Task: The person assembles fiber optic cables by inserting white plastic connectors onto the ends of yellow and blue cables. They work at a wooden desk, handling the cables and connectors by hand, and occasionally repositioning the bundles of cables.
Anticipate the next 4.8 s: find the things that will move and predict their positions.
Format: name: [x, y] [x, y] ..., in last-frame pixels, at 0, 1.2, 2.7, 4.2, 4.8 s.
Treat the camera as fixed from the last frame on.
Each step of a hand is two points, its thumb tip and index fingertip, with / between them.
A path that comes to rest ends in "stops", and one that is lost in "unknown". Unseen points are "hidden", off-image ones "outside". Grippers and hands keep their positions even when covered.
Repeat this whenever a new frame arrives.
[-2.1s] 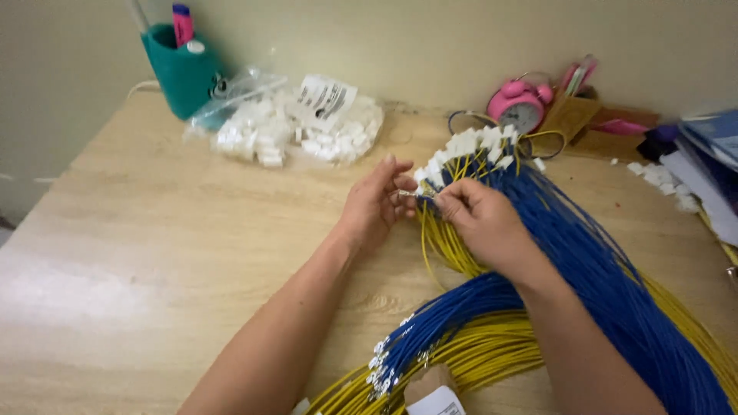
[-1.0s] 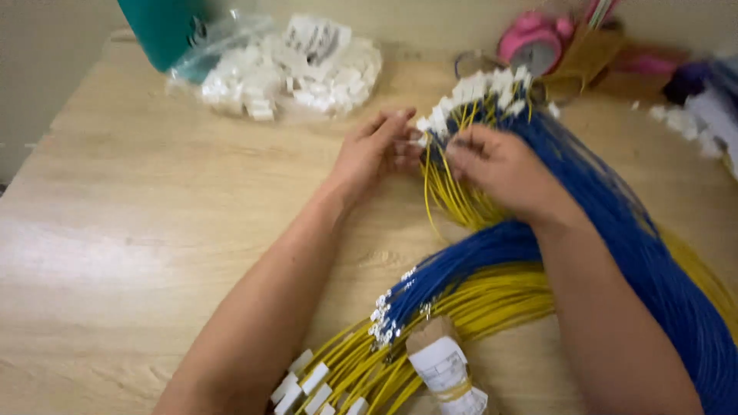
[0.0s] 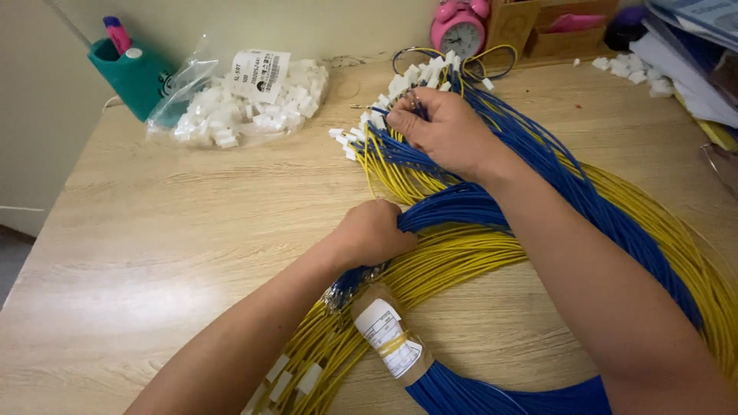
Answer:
bundle of blue cables with metal terminals: [455, 205] [467, 228] [433, 322] [415, 242] [415, 242]
bundle of yellow cables with white connectors: [444, 259] [444, 259] [364, 317] [357, 226] [357, 224]
small bunch of blue cables: [394, 112] [548, 198] [457, 315] [363, 189] [395, 164]
left hand: [413, 237]/[392, 235] [453, 328]/[472, 280] outside/[329, 298] [327, 217]/[333, 203] [325, 227]/[344, 206]
right hand: [389, 114]/[397, 122] [540, 208]/[517, 226] [442, 330]/[396, 301] [376, 193]/[362, 185] [405, 158]/[416, 166]

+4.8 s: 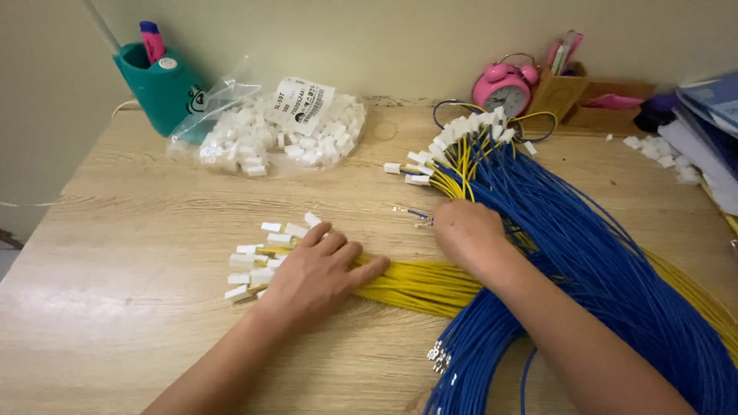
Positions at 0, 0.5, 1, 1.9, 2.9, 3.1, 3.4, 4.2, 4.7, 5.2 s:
small bunch of blue cables: [427, 217] [441, 232] [423, 213] [433, 195] [427, 202] [424, 202] [420, 206] [428, 197] stops
yellow cable with white connector: hidden hidden [328, 252] [369, 206] [354, 235] [351, 232] [354, 220] [386, 191] [390, 227] [403, 232]
left hand: [357, 282]/[382, 262] [350, 268]/[372, 257] [291, 236]/[296, 218] [348, 194]/[347, 188] [327, 224]/[328, 209] [314, 217]/[329, 206] [322, 205]/[332, 188] [365, 142]/[371, 133] [388, 175]/[384, 182] [393, 190]/[392, 183]
right hand: [440, 213]/[446, 220] [443, 236]/[452, 237] [428, 216]/[424, 217] [432, 204]/[434, 198] [427, 211]/[429, 205] [426, 208]/[425, 201] [422, 216]/[421, 210] [427, 206]/[427, 204] stops

